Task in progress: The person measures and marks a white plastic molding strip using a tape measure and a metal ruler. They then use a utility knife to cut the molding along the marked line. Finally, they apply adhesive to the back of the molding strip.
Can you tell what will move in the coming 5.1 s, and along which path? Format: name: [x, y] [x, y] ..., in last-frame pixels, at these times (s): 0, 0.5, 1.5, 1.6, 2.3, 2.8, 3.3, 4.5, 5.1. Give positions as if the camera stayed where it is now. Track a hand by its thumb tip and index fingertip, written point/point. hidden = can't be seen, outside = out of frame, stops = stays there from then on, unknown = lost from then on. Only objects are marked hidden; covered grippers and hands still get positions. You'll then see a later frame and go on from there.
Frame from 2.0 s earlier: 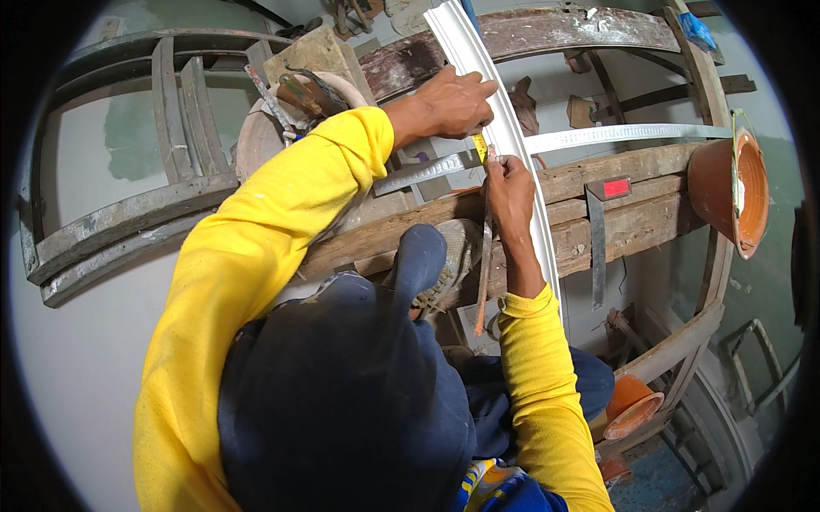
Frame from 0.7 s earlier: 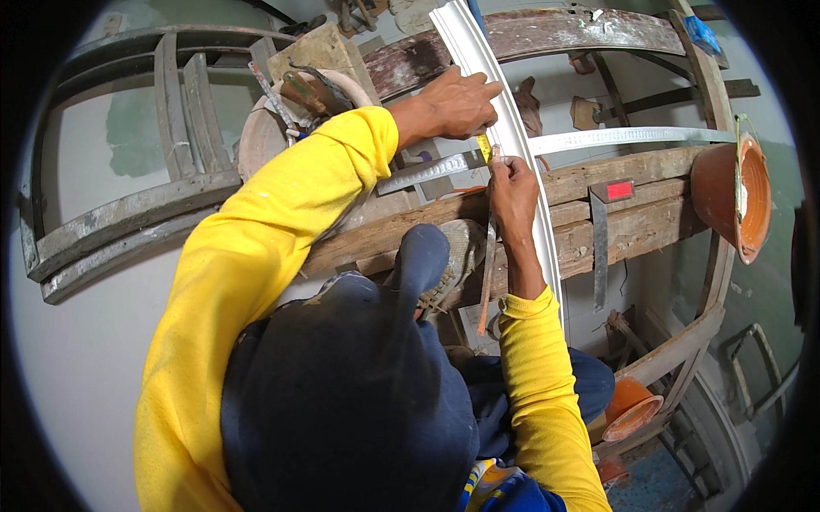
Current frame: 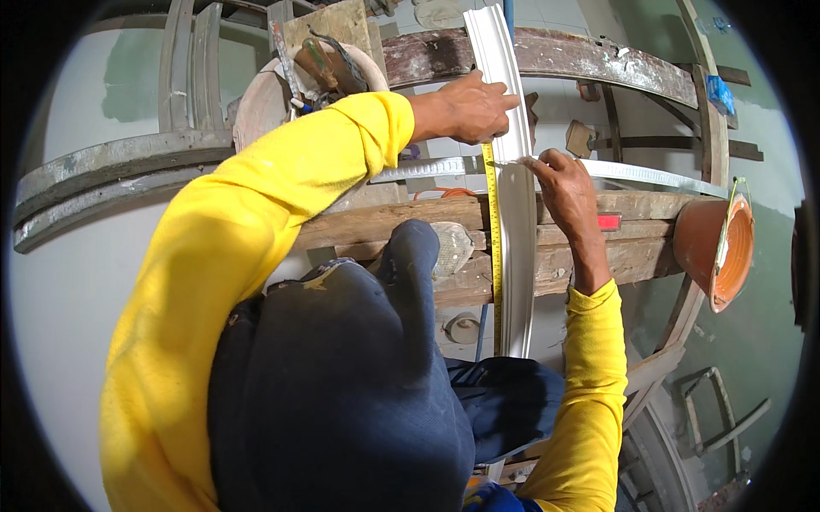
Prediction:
white molding strip: [516, 211] [516, 208] [515, 208] [515, 207] [516, 204] [517, 205] [516, 205] [521, 238] [520, 264]
green and black tape measure: [486, 138] [485, 139] [481, 140] [478, 139] [477, 140] [472, 141] [470, 142] [456, 131] [479, 132]
left hand: [489, 136]/[486, 129] [491, 137]/[485, 129] [485, 138]/[481, 131] [481, 138]/[479, 132] [478, 136]/[477, 134] [474, 136]/[473, 135] [471, 136]/[471, 137] [460, 139]/[462, 130] [483, 136]/[481, 128]
right hand: [547, 178]/[529, 161] [547, 171]/[527, 154] [544, 171]/[527, 158] [543, 172]/[527, 158] [542, 172]/[527, 159] [536, 170]/[525, 159] [530, 166]/[521, 158] [588, 420]/[598, 424] [545, 414]/[537, 405]

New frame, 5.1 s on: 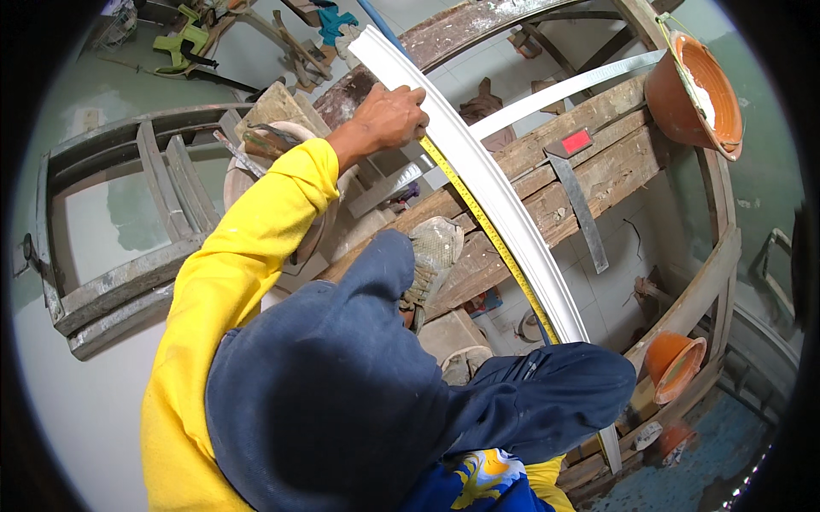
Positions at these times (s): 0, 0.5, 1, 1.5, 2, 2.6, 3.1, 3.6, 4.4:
white molding strip: [515, 224] [514, 238] [542, 290] [519, 239] [511, 225] [549, 295] [549, 295] [549, 295] [501, 195]
green and black tape measure: [415, 132] [387, 116] [398, 115] [401, 128] [409, 125] [435, 166] [469, 208] [490, 230] [397, 201]
thin hacksaw blade: hidden hidden hidden hidden hidden [570, 441] [581, 440] [580, 396] [551, 232]
left hand: [419, 133]/[416, 128] [401, 122]/[401, 113] [407, 120]/[405, 112] [412, 132]/[410, 122] [418, 126]/[416, 119] [444, 187]/[445, 177] [475, 237]/[476, 220] [502, 259]/[501, 228] [426, 225]/[412, 173]
right hand: [630, 366]/[619, 362] [626, 364]/[617, 359] [608, 387]/[600, 380] [616, 378]/[608, 376] [610, 383]/[602, 383] [579, 423]/[575, 420] [592, 427]/[591, 421] [633, 410]/[643, 404] [533, 241]/[541, 226]

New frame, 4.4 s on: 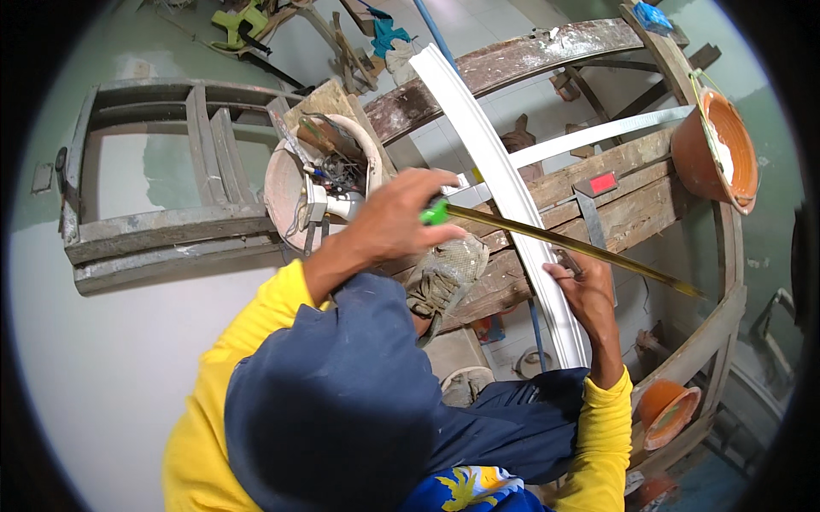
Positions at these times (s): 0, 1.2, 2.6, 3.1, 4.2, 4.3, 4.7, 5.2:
white molding strip: [525, 224] [519, 228] [506, 208] stops
green and black tape measure: [434, 211] [350, 178] stops
metal try square with red handle: [592, 218] hidden [509, 175] stops
thin hacksaw blade: [569, 262] [572, 245] [563, 133] [561, 131] [586, 180] [575, 189] [568, 205] [564, 207]
left hand: [459, 237]/[453, 187] [494, 238]/[501, 203] [480, 186]/[483, 185] stops
right hand: [552, 268]/[561, 256] [587, 260]/[572, 237] [568, 151]/[561, 126] [569, 149]/[561, 123] [583, 198]/[583, 173] [588, 209]/[579, 188] [583, 226]/[574, 204] [581, 228]/[571, 207]

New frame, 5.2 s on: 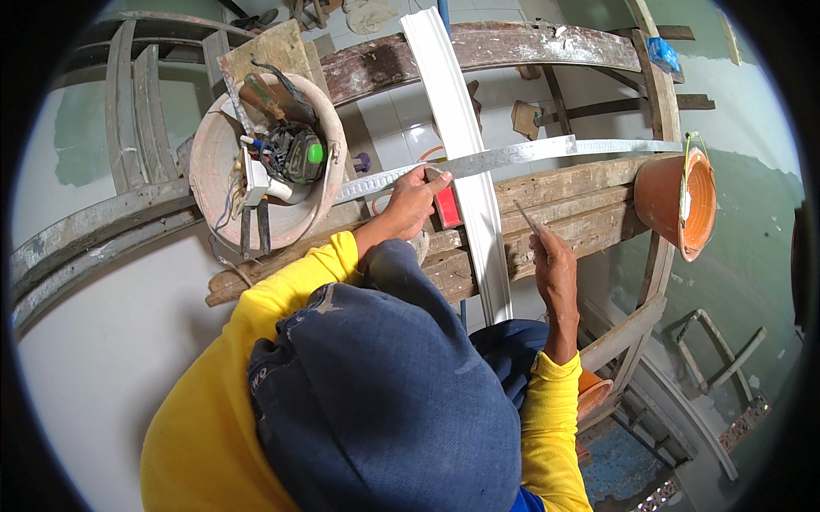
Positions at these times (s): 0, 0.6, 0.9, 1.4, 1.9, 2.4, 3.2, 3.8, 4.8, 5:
metal try square with red handle: [475, 163] [473, 162] [476, 161] [475, 162] [472, 164] [472, 165] [471, 165] [478, 178] [468, 182] [468, 170]
thin hacksaw blade: [529, 220] [524, 219] [522, 218] [525, 162] [534, 131] [531, 132] [533, 128] [575, 184] [488, 256] [485, 241]
left hand: [448, 174]/[449, 172] [448, 174]/[448, 172] [448, 173]/[448, 168] [450, 175]/[448, 170] [452, 174]/[451, 172] [451, 176]/[450, 173] [451, 175]/[451, 169] [445, 189]/[445, 184] [456, 159]/[453, 131] [449, 151]/[452, 110]
right hand: [541, 244]/[536, 223] [534, 241]/[532, 225] [535, 236]/[531, 219] [539, 171]/[525, 158] [540, 148]/[524, 140] [530, 146]/[522, 141] [536, 147]/[521, 142] [582, 204]/[586, 184] [484, 261]/[502, 234] [479, 250]/[500, 226]

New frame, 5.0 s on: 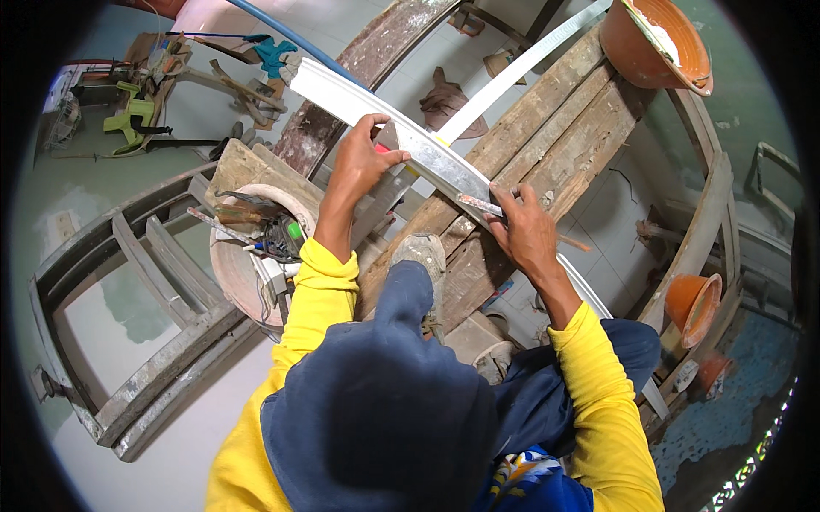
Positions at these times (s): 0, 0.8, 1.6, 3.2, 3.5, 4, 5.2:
metal try square with red handle: [433, 159] [442, 160] [418, 139] stops
thin hacksaw blade: [493, 210] [498, 213] [484, 197] [498, 199] [515, 171] [497, 206] [465, 235]
right hand: [494, 221]/[496, 187] [496, 226]/[503, 197] [477, 206]/[488, 180] [483, 197]/[497, 173] [506, 180]/[512, 165] [490, 182]/[487, 184] [461, 174]/[458, 186]

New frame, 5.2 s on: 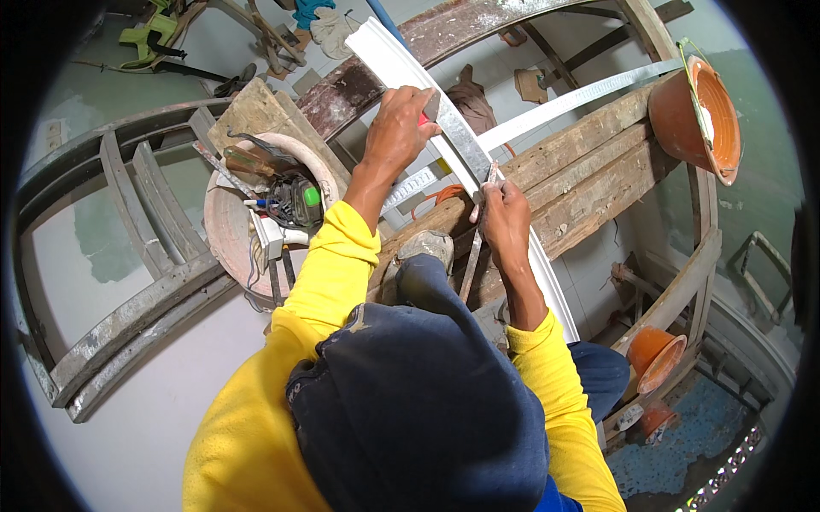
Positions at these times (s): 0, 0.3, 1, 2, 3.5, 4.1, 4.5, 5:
white molding strip: [493, 198] [493, 198] [493, 198] [493, 198] [493, 198] [493, 198] [511, 231] [493, 217]
metal try square with red handle: [461, 138] hidden hidden hidden [471, 192] [589, 159] stops
thin hacksaw blade: [477, 243] [475, 243] [470, 237] [465, 229] [542, 201] [611, 179] [619, 162] [570, 170]
right hand: [490, 184]/[482, 194] [489, 184]/[482, 195] [488, 180]/[481, 191] [487, 173]/[480, 182] [535, 218]/[543, 188] [602, 194]/[608, 180] [610, 185]/[617, 165] [597, 204]/[592, 183]

